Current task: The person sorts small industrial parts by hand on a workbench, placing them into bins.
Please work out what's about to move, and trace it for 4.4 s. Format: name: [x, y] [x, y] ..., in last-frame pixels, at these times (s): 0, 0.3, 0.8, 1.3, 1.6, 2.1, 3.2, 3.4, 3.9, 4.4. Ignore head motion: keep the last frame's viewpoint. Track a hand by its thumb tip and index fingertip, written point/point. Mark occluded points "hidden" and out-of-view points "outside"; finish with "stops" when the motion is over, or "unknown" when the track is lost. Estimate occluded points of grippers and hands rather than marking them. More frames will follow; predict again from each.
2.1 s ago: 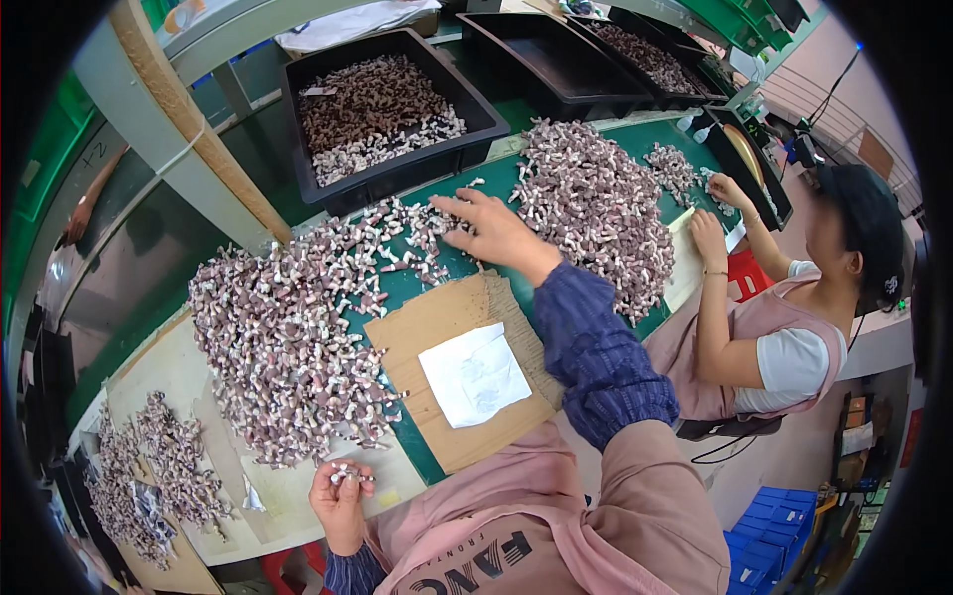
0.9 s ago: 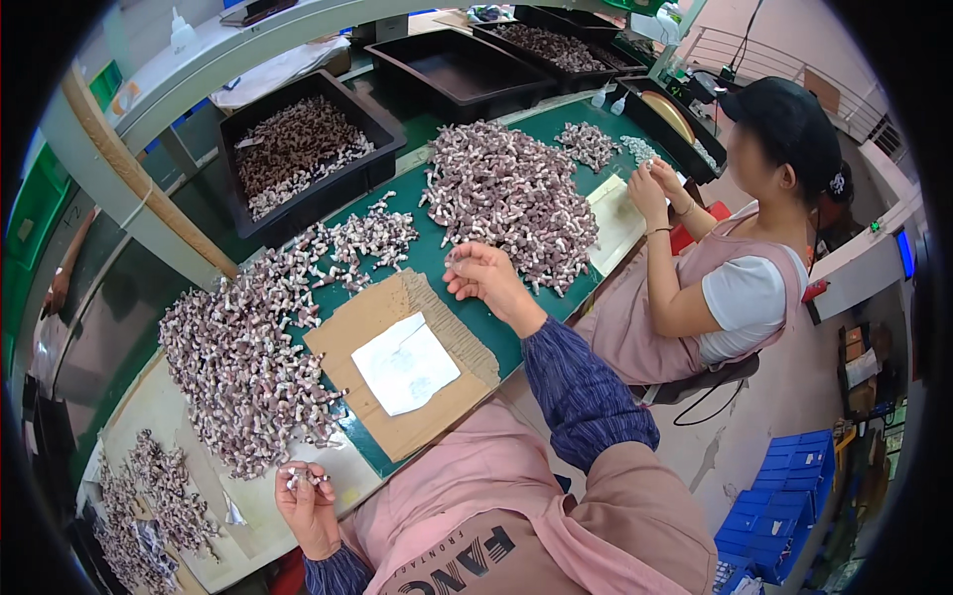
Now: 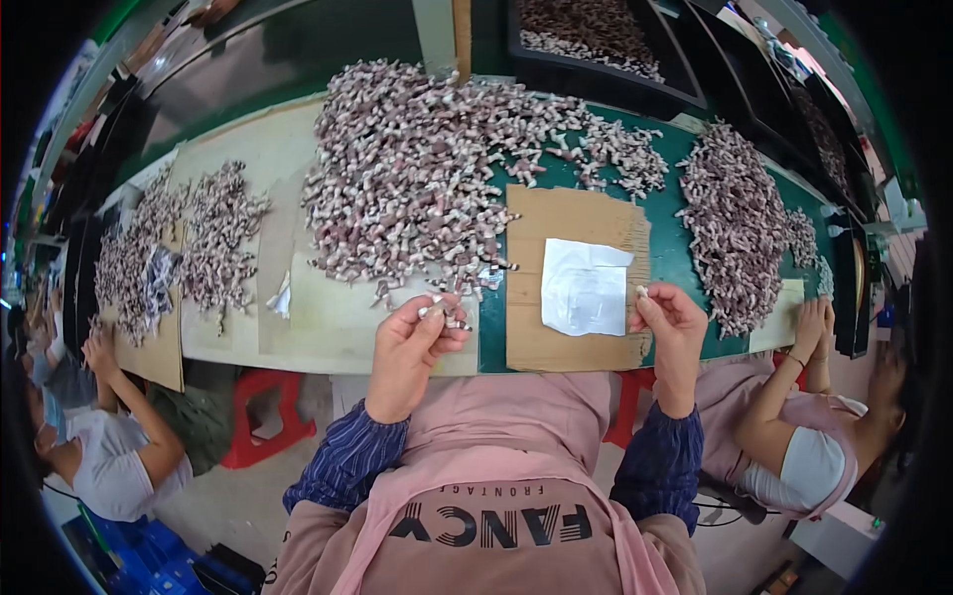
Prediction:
mauve and white toy figure body: [444, 314] [442, 326] [483, 348] [526, 352] [537, 347] [538, 358] [279, 289] stops
small white toy limb: [642, 293] [606, 308] [589, 313] [585, 315] [586, 331] [549, 355] hidden hidden hidden hidden
small white toy limb: hidden hidden hidden hidden hidden hidden hidden [626, 191] [668, 229] [658, 274]
left hand: [431, 311]/[445, 297] [430, 321]/[447, 308] [466, 337]/[486, 334] [509, 340]/[515, 343] [522, 339]/[526, 343] [528, 350]/[530, 352] [260, 287]/[261, 284] [246, 277]/[239, 261] [433, 309]/[436, 299] [431, 325]/[433, 303]
right hand: [642, 298]/[640, 292] [614, 316]/[615, 305] [598, 323]/[597, 315] [598, 328]/[591, 319] [588, 342]/[594, 331] [563, 365]/[565, 355] [647, 199]/[645, 192] [637, 194]/[637, 187] [674, 232]/[672, 229] [670, 290]/[665, 275]

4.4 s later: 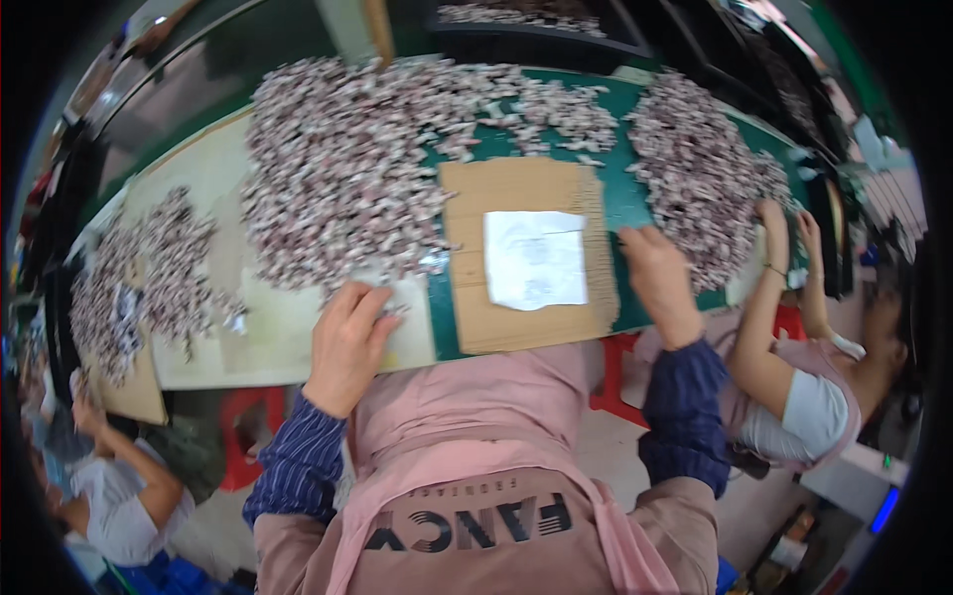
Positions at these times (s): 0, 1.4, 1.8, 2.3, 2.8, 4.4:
mauve and white toy figure body: [390, 308] [465, 348] [484, 333] [486, 334] [477, 366] hidden
small white toy limb: [619, 234] [540, 289] [518, 323] [501, 334] [491, 365] hidden
left hand: [385, 319]/[383, 296] [450, 335]/[466, 333] [467, 329]/[475, 323] [471, 334]/[475, 323] [471, 358]/[464, 366] [308, 310]/[301, 305]
right hand: [635, 249]/[627, 234] [560, 302]/[549, 289] [534, 331]/[533, 317] [512, 347]/[511, 331] [504, 371]/[501, 357] [632, 222]/[629, 215]

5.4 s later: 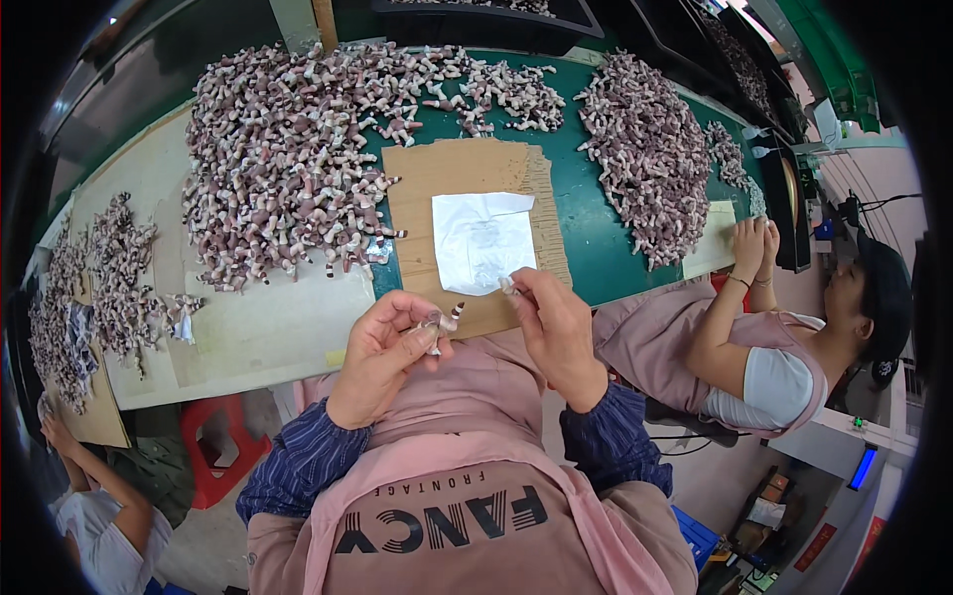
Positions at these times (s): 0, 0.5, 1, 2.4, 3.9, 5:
mauve and white toy figure body: [441, 323] [448, 345] [461, 345] [447, 336] [198, 313] [198, 313]
small white toy limb: [508, 286] [482, 305] [497, 303] [460, 336] hidden hidden
mauve and white toy figure body: hidden hidden hidden hidden [356, 259] [359, 318]
small white toy limb: hidden hidden hidden hidden [588, 189] [573, 246]
left hand: [428, 330]/[431, 313] [441, 329]/[451, 332] [451, 322]/[466, 334] [435, 332]/[440, 337] [341, 275]/[342, 256] [356, 337]/[351, 311]
right hand: [514, 302]/[510, 286] [502, 309]/[496, 299] [509, 316]/[511, 301] [473, 344]/[472, 332] [584, 194]/[586, 183] [580, 254]/[583, 245]

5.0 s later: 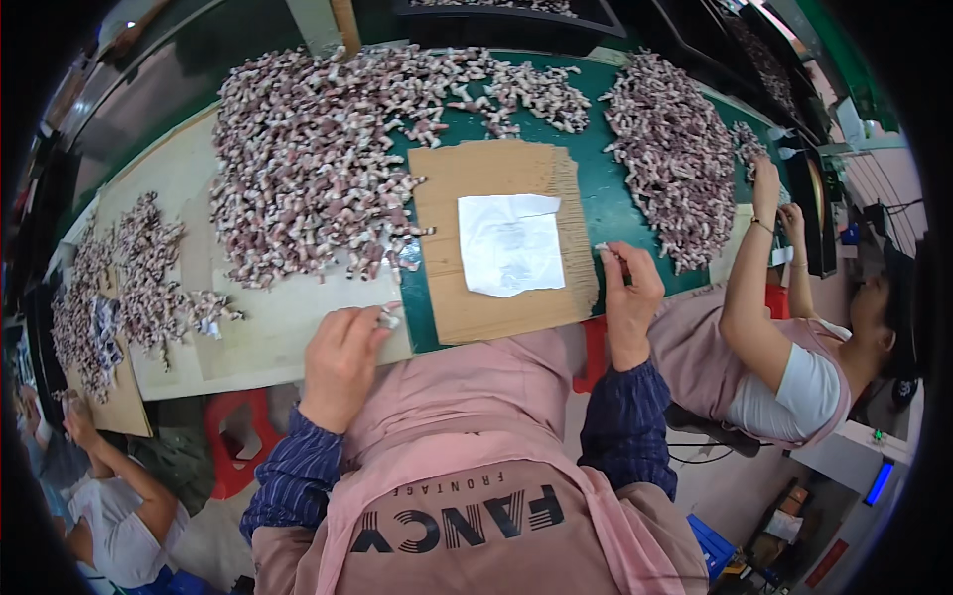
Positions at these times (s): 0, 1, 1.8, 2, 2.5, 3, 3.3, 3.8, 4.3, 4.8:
mauve and white toy figure body: [387, 315] [393, 332] [469, 320] [470, 319] [463, 334] [458, 357] [460, 359] [396, 322] [244, 317] [245, 315]
small white toy limb: [603, 248] [527, 273] [504, 303] [488, 315] [476, 331] [471, 357] [470, 359] hidden hidden hidden
small white toy limb: hidden hidden hidden hidden hidden hidden hidden hidden [568, 128] [616, 181]
left hand: [384, 334]/[380, 309] [383, 318]/[390, 310] [451, 317]/[460, 311] [450, 315]/[458, 313] [448, 323]/[451, 332] [453, 344]/[450, 355] [453, 350]/[449, 359] [375, 308]/[380, 313] [233, 300]/[227, 299] [346, 280]/[339, 269]
right hand: [610, 257]/[613, 248] [540, 282]/[536, 273] [524, 315]/[529, 304] [505, 328]/[510, 317] [490, 347]/[491, 330] [480, 368]/[481, 353] [478, 366]/[479, 360] [455, 307]/[452, 287] [573, 136]/[571, 123] [619, 177]/[628, 173]

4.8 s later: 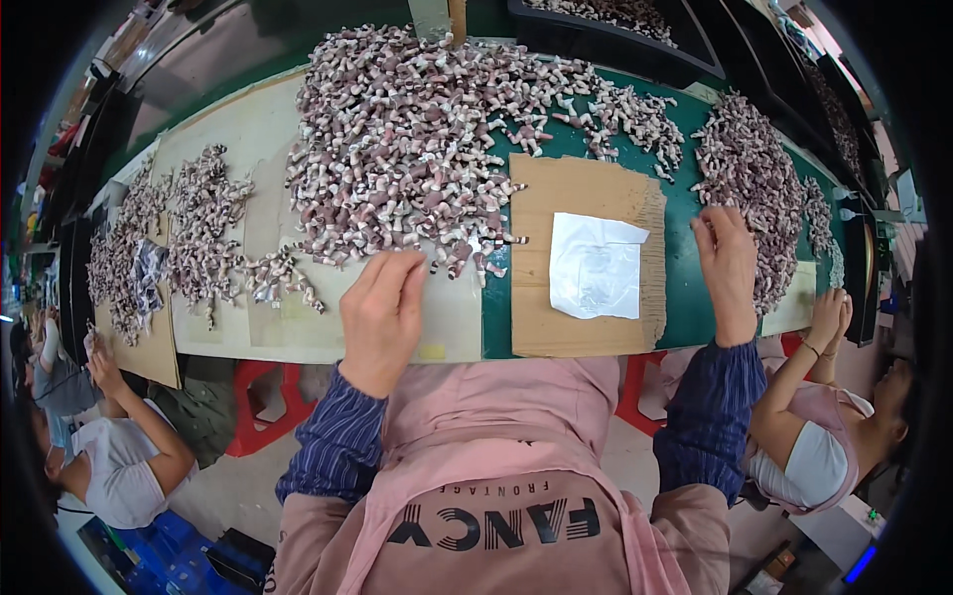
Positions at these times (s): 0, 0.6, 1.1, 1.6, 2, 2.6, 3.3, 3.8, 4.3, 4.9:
mauve and white toy figure body: hidden [428, 254] [439, 314] [425, 312] [458, 338] [496, 358] [527, 337] [517, 341] [515, 364] [498, 371]
small white toy limb: [695, 222] [687, 243] [693, 264] [640, 297] [604, 300] [603, 299] [551, 336] [539, 349] [533, 368] [518, 377]
left hand: [426, 275]/[421, 262] [433, 261]/[428, 256] [429, 331]/[424, 311] [424, 328]/[429, 311] [466, 328]/[470, 307] [497, 349]/[510, 322] [526, 328]/[524, 303] [523, 340]/[519, 317] [509, 348]/[512, 369] [500, 365]/[492, 377]
right hand: [699, 219]/[707, 216] [687, 237]/[688, 244] [696, 269]/[691, 252] [642, 302]/[645, 294] [614, 306]/[619, 298] [612, 314]/[609, 302] [561, 352]/[571, 342] [544, 364]/[551, 351] [542, 376]/[549, 367] [526, 390]/[534, 383]

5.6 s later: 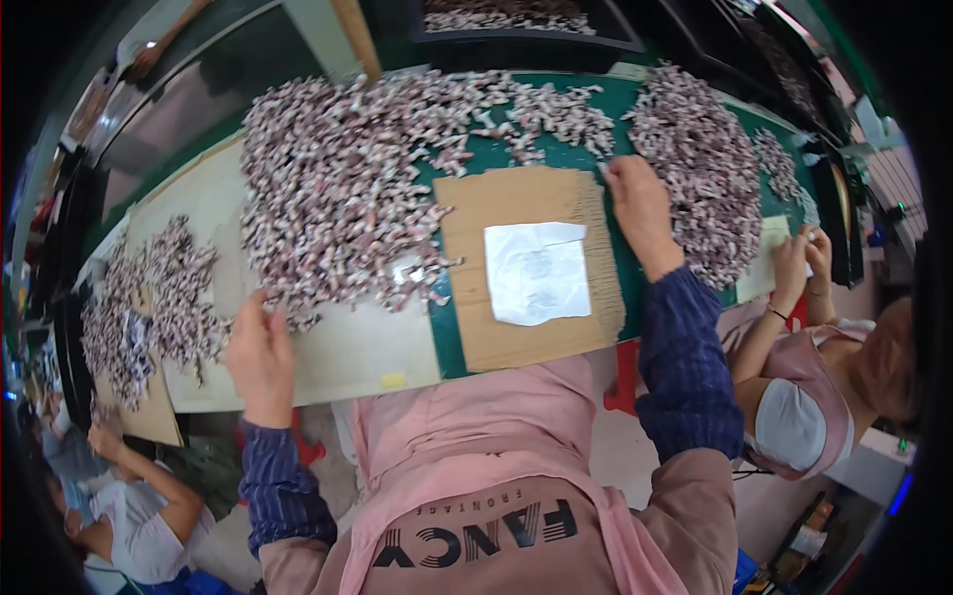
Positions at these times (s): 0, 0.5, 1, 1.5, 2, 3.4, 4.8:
mauve and white toy figure body: hidden [386, 281] [359, 271] [549, 485] [571, 374] [492, 355] [389, 352]
small white toy limb: [603, 168] [632, 239] [587, 285] [589, 288] hidden [510, 352] hidden
left hand: [282, 315]/[273, 300] [400, 308]/[397, 287] [350, 281]/[351, 265] [492, 465]/[526, 409] [521, 299]/[566, 312] [478, 348]/[485, 350] [373, 336]/[370, 341]
right hand: [611, 173]/[613, 168] [636, 248]/[630, 240] [596, 291]/[589, 280] [597, 299]/[595, 287] [591, 309]/[588, 300] [524, 363]/[525, 350] [543, 289]/[541, 278]

